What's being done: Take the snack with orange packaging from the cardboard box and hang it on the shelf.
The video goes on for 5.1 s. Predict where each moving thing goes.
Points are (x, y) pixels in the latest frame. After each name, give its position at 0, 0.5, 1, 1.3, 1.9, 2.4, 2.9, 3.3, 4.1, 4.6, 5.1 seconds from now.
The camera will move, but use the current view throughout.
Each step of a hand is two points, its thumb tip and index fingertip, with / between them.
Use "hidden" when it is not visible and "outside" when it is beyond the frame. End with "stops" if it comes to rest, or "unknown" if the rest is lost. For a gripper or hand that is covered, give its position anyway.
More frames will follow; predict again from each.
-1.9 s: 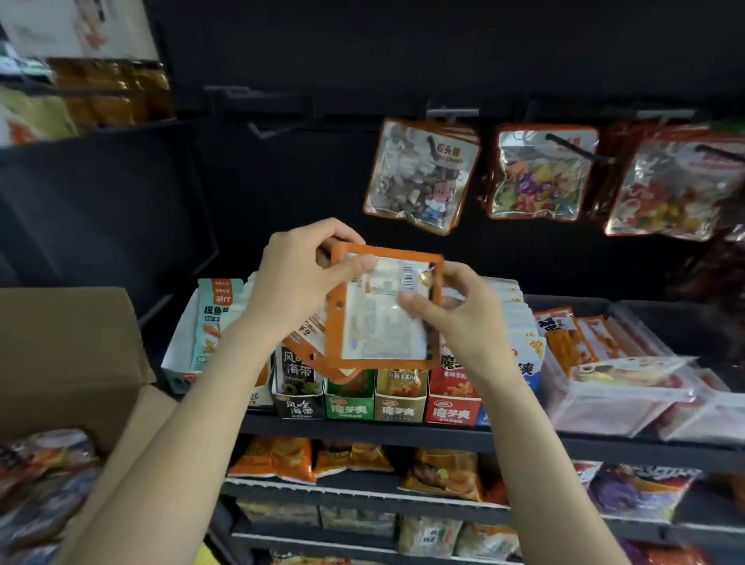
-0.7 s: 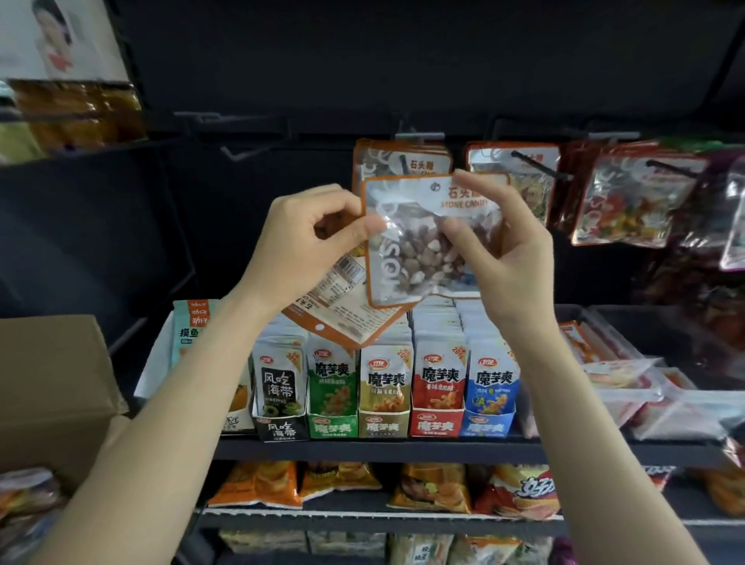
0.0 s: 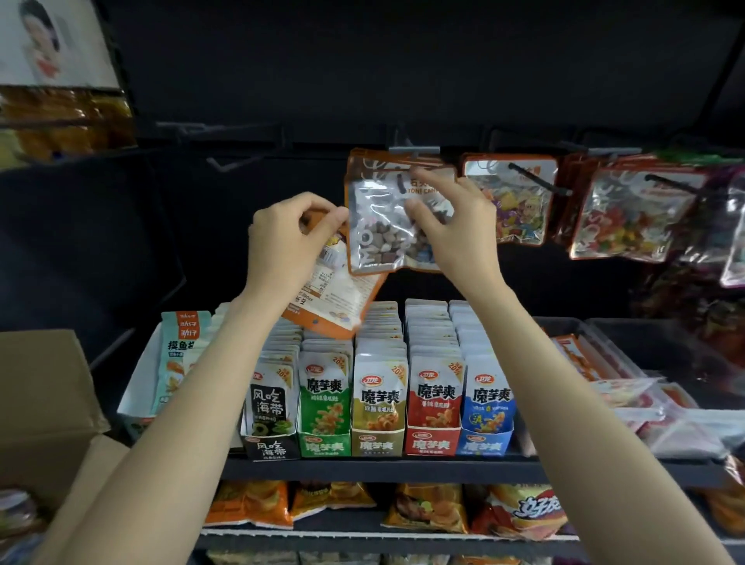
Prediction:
orange-edged stone candy packet: (334, 283) (347, 301) (404, 297) (404, 262) (396, 236) (388, 211) (391, 203) stops
left hand: (344, 206)/(340, 211) (323, 221)/(321, 241) (333, 290)/(339, 269) (378, 263)/(334, 211) (373, 237)/(327, 191) (381, 215)/(340, 160) (375, 221)/(335, 180) (187, 442)/(226, 444) outside outside outside
right hand: (411, 197)/(417, 167) (431, 270)/(388, 293) (450, 319)/(452, 290) (436, 281)/(462, 221) (423, 240)/(437, 187) (404, 220)/(418, 174) (426, 246)/(439, 209) (347, 425)/(328, 399) outside outside outside

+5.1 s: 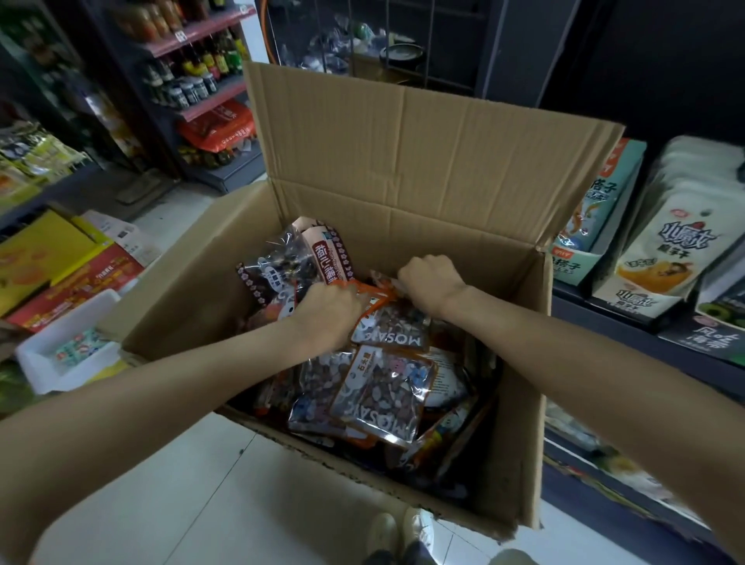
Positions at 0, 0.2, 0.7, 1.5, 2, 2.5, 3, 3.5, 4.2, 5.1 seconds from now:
orange-edged colorful candy packet: (388, 283) (415, 263) (513, 269) outside outside hidden hidden hidden hidden hidden
orange-edged colorful candy packet: (367, 298) (356, 286) (401, 234) outside outside hidden hidden hidden outside hidden
orange-edged colorful candy packet: hidden hidden (372, 180) outside hidden hidden hidden hidden hidden outside
left hand: (351, 309)/(361, 293) (326, 258)/(330, 250) (357, 217)/(362, 217) outside unknown
right hand: (406, 274)/(406, 275) (420, 228)/(433, 233) (588, 247)/(575, 265) outside unknown

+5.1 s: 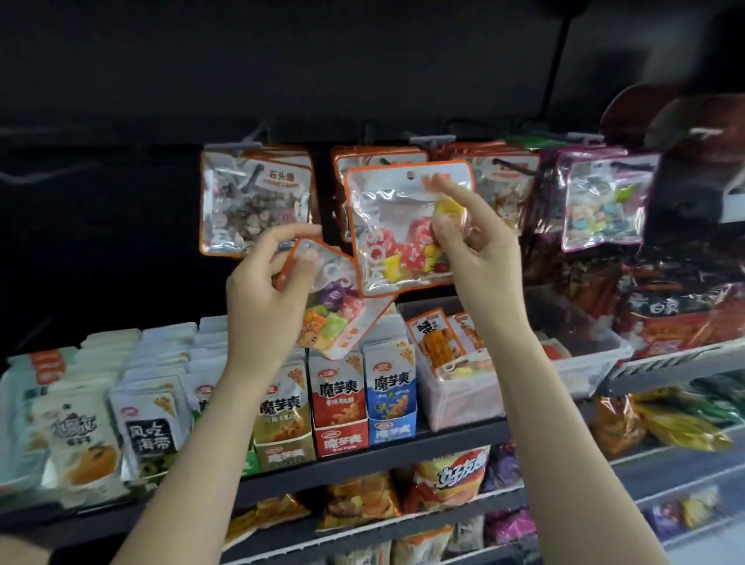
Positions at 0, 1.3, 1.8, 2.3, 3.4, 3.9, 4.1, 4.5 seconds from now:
orange-edged colorful candy packet: (411, 227) (374, 165) (374, 165) hidden hidden hidden hidden hidden
orange-edged colorful candy packet: (334, 301) (407, 236) (403, 232) (389, 210) (379, 201) stops
left hand: (313, 246)/(320, 229) (350, 262)/(322, 242) (402, 265)/(361, 187) (377, 239)/(350, 176) outside/(45, 558) unknown
right hand: (442, 216)/(440, 175) (441, 244)/(469, 200) (445, 215)/(437, 181) (393, 216)/(414, 176) (247, 454)/(227, 443) outside outside outside

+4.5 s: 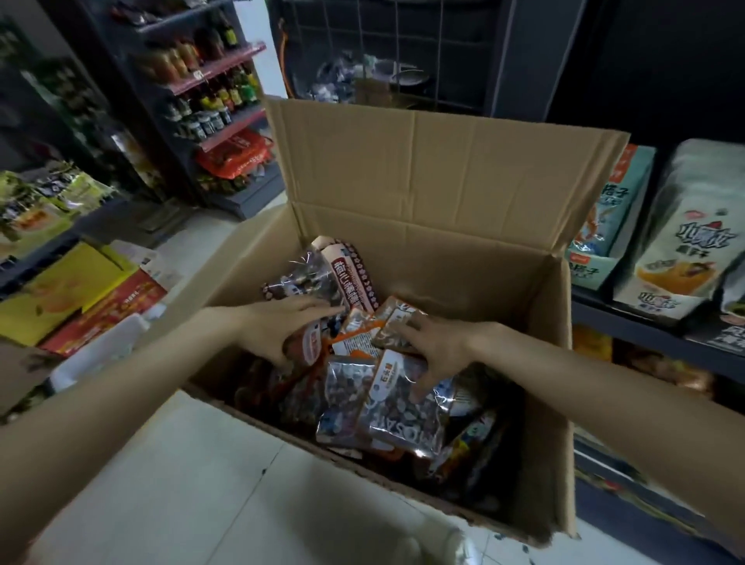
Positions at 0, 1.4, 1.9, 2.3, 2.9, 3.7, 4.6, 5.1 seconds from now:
orange-edged stone candy packet: (402, 326) (456, 241) (701, 304) outside hidden hidden hidden hidden
orange-edged stone candy packet: (405, 403) (421, 289) (566, 308) outside outside hidden outside outside
orange-edged stone candy packet: (343, 398) (324, 259) (464, 279) outside outside hidden outside outside
left hand: (291, 372)/(341, 305) (319, 255)/(315, 242) (475, 266)/(467, 236) outside outside unknown
right hand: (411, 397)/(386, 319) (437, 292)/(439, 259) (596, 324)/(620, 274) outside outside unknown

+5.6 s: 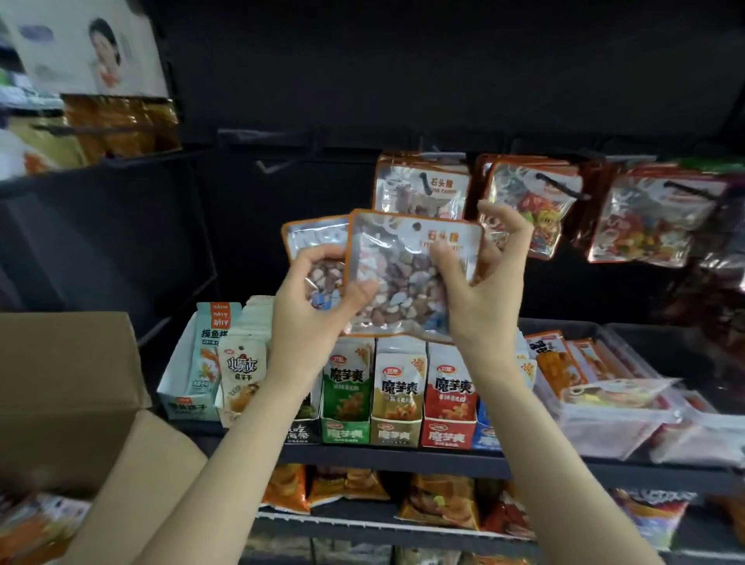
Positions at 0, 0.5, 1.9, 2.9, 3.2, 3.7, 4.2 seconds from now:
orange-edged stone candy packet: (412, 276) (429, 239) (429, 185) hidden hidden hidden hidden
orange-edged stone candy packet: (320, 259) (344, 253) (411, 254) (416, 203) (418, 205) (408, 206) (408, 206)
left hand: (377, 275)/(352, 251) (394, 270)/(370, 238) (365, 265)/(310, 236) (404, 217)/(387, 168) (408, 220)/(387, 175) (369, 249)/(356, 217) outside
right hand: (437, 241)/(478, 211) (445, 201)/(442, 183) (442, 260)/(480, 201) (411, 219)/(437, 170) (423, 219)/(441, 174) (442, 257)/(448, 238) (268, 515)/(251, 481)

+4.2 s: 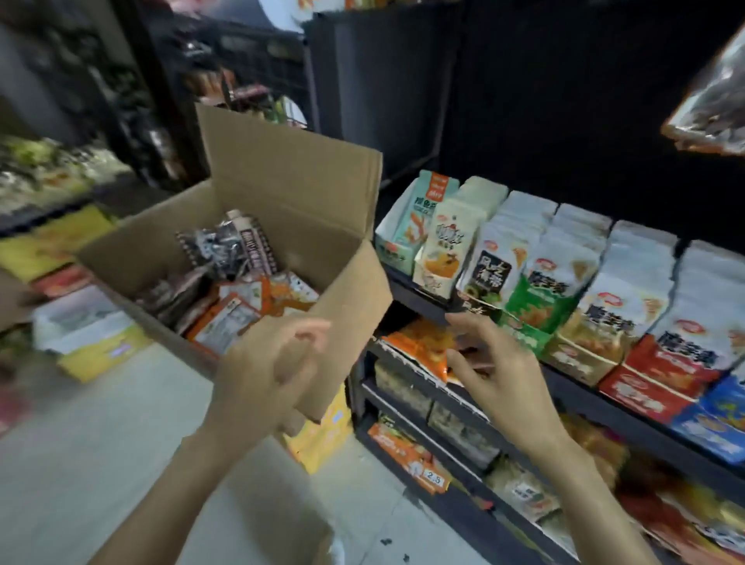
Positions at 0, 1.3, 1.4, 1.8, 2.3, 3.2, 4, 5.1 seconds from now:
orange-edged colorful candy packet: (225, 324) (225, 324) (216, 326) (223, 276) (194, 193) (619, 438) outside outside
orange-edged colorful candy packet: (248, 294) (242, 288) (240, 288) (241, 255) (207, 151) (617, 349) outside outside
bunch of dark orange snack packets: hidden (275, 334) (275, 334) (272, 287) (279, 217) (701, 452) outside outside
left hand: (316, 341)/(326, 329) (223, 321)/(262, 274) (224, 315)/(259, 269) (232, 268)/(237, 262) (193, 172)/(188, 181) (606, 380)/(587, 381) outside outside
right hand: (444, 349)/(441, 318) (285, 329)/(265, 304) (284, 329)/(269, 312) (277, 277)/(270, 267) (296, 206)/(300, 204) (696, 492)/(677, 459) outside outside

